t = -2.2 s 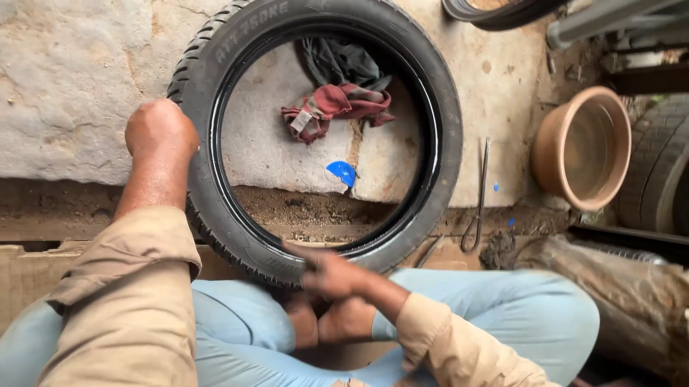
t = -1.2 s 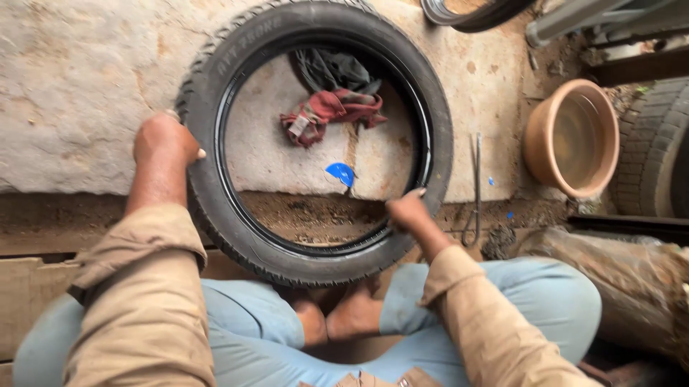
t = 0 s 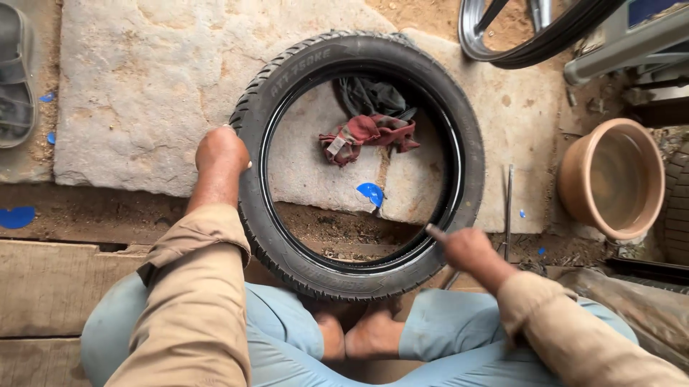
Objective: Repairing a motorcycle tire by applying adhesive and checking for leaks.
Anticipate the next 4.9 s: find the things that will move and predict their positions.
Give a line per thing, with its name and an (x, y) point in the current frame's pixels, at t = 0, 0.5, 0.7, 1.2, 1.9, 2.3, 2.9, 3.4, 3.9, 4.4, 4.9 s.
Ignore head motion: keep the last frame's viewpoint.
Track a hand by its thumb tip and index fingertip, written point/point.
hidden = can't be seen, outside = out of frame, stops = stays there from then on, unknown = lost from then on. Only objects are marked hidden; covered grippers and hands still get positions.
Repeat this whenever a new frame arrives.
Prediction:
black motorcycle tire: (357, 167) (364, 163) (369, 160) (371, 169) (377, 192) (380, 182) (379, 166) (378, 183) (377, 214) (362, 205) (356, 199)
red rag: (366, 137) (366, 137) (364, 131) (372, 139) (419, 203) (410, 175) (396, 160) (520, 157) (528, 291) (496, 299) (496, 299)
left hand: (243, 157)/(233, 142) (248, 156)/(234, 135) (248, 155)/(238, 138) (251, 156)/(240, 139) (287, 142)/(252, 131) (273, 140)/(226, 108) (283, 109)/(239, 78) (283, 112)/(237, 83) (293, 149)/(265, 136) (276, 175)/(236, 150) (343, 223)/(325, 206)
right hand: (441, 258)/(421, 236) (383, 168)/(391, 149) (383, 140)/(396, 107) (394, 136)/(399, 134) (568, 202)/(566, 193) (400, 204)/(410, 162) (393, 185)/(393, 169) (543, 168)/(552, 145) (543, 272)/(553, 262) (517, 246)/(520, 236) (489, 221)/(485, 216)

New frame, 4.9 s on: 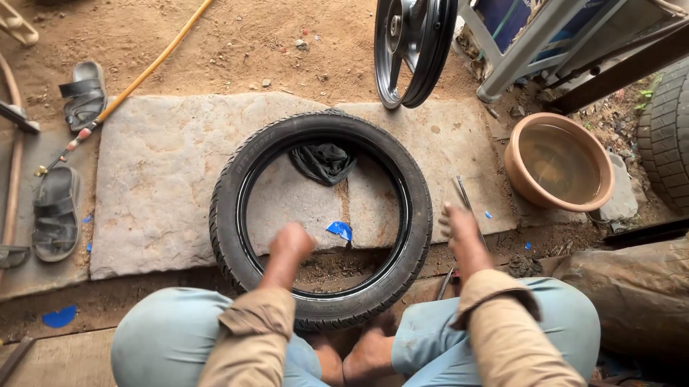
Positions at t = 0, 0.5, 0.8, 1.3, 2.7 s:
black motorcycle tire: (321, 218) (319, 217) (320, 210) (324, 205) (323, 215)
left hand: (314, 239)/(300, 232) (385, 283)/(368, 257) (382, 316)/(369, 302) (340, 236)/(328, 234) (348, 242)/(332, 230)
right hand: (441, 209)/(441, 208) (441, 236)/(427, 243) (436, 239)/(416, 242) (433, 233)/(414, 239) (442, 225)/(418, 227)

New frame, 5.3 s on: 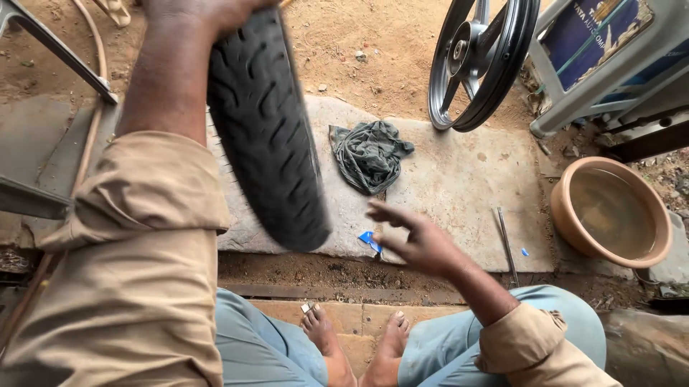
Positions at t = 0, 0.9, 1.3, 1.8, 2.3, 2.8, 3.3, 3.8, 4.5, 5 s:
black motorcycle tire: (264, 118) (342, 125) (322, 200) (359, 207) (347, 213) (349, 213) (350, 213) (352, 215) (348, 215) (340, 210)
left hand: (281, 3)/outside (349, 127)/(294, 59) (162, 198)/(181, 183) (262, 236)/(259, 244) (241, 233)/(245, 269) (249, 236)/(251, 269) (274, 251)/(252, 268) (274, 247)/(247, 260) (265, 233)/(238, 241) (282, 198)/(270, 193)
right hand: (376, 234)/(373, 195) (525, 166)/(532, 150) (485, 183)/(494, 167) (479, 185)/(454, 183) (463, 228)/(444, 228) (462, 226)/(448, 229) (448, 224)/(466, 232) (441, 226)/(466, 234) (451, 224)/(470, 236) (426, 235)/(446, 222)

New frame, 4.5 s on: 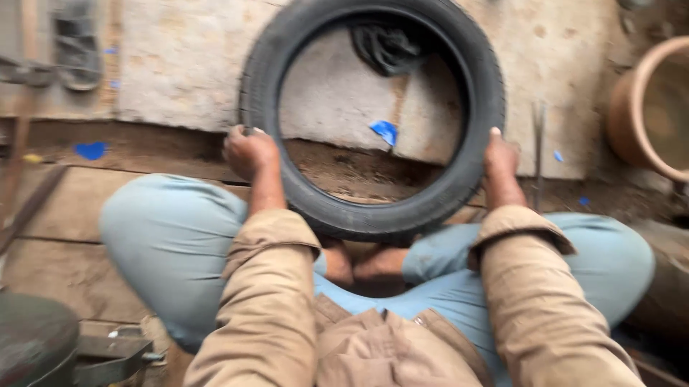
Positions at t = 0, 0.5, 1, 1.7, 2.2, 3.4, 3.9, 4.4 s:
black motorcycle tire: (372, 111) (365, 104) (374, 97) (363, 79) (372, 76) (360, 100) (367, 112) (362, 111)
left hand: (272, 128)/(240, 135) (294, 84)/(277, 76) (283, 80)/(252, 74) (290, 68)/(258, 53) (256, 46)/(243, 43) (272, 82)/(248, 77) (276, 100)/(255, 93) (290, 93)/(265, 86)
right hand: (494, 130)/(511, 145) (464, 142)/(491, 127) (432, 116)/(479, 98) (421, 54)/(475, 49) (323, 64)/(338, 14) (688, 175)/outside unknown

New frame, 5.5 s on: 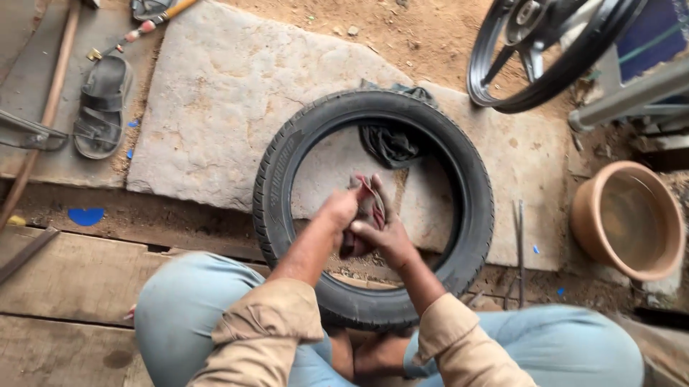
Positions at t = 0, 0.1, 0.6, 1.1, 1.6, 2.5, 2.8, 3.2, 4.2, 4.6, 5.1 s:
black motorcycle tire: (374, 210) (374, 210) (372, 183) (376, 182) (373, 183) (358, 169) (362, 176) (369, 185) (370, 194) stops
red rag: (364, 215) (368, 209) (389, 127) (331, 127) (374, 285) (436, 148) (420, 278) (376, 228) (476, 283) stops
small adhesive bottle with red nozzle: (131, 314) (131, 314) hidden hidden hidden hidden hidden hidden (156, 288) (135, 304) (198, 147)
left hand: (364, 178)/(379, 189) (364, 173)/(377, 192) (290, 145)/(269, 146) (273, 151)/(256, 167) (277, 150)/(256, 162) (294, 138)/(274, 137) (295, 137)/(276, 136) (292, 138)/(275, 139) (157, 319)/(117, 327) (159, 286)/(139, 293) (219, 165)/(183, 133)
right hand: (366, 218)/(377, 175) (359, 216)/(373, 176) (389, 118)/(391, 113) (335, 119)/(342, 117) (360, 280)/(361, 272) (442, 150)/(439, 150) (415, 255)/(422, 255) (383, 232)/(378, 226) (481, 200)/(481, 193) (462, 244)/(462, 234) (318, 205)/(320, 169)

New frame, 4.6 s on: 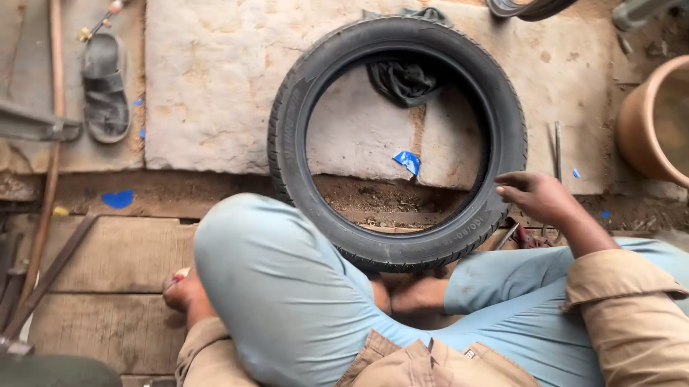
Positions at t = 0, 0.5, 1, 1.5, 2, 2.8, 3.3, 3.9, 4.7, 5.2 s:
black motorcycle tire: (397, 143) (397, 143) (397, 143) (393, 137) (385, 137) (371, 128) (363, 121) (368, 119) (376, 118) (375, 130)
small adhesive bottle with red nozzle: (178, 278) (212, 116) (354, 105) (322, 109) (307, 166) (456, 204) (484, 120) (411, 31) (293, 105) (308, 186)
left hand: (196, 261)/(179, 269) (234, 132)/(191, 102) (326, 106)/(272, 75) (270, 101)/(242, 82) (260, 97)/(245, 84) (267, 92)/(258, 81) (269, 86)/(252, 81) (276, 85)/(251, 72) (267, 83)/(253, 73) (263, 85)/(256, 74)
right hand: (500, 191)/(499, 181) (345, 164)/(342, 124) (348, 123)/(353, 111) (323, 104)/(327, 117) (310, 158)/(312, 174) (456, 195)/(468, 204) (478, 110)/(497, 118) (406, 40)/(423, 31) (293, 115)/(301, 105) (311, 199)/(310, 175)

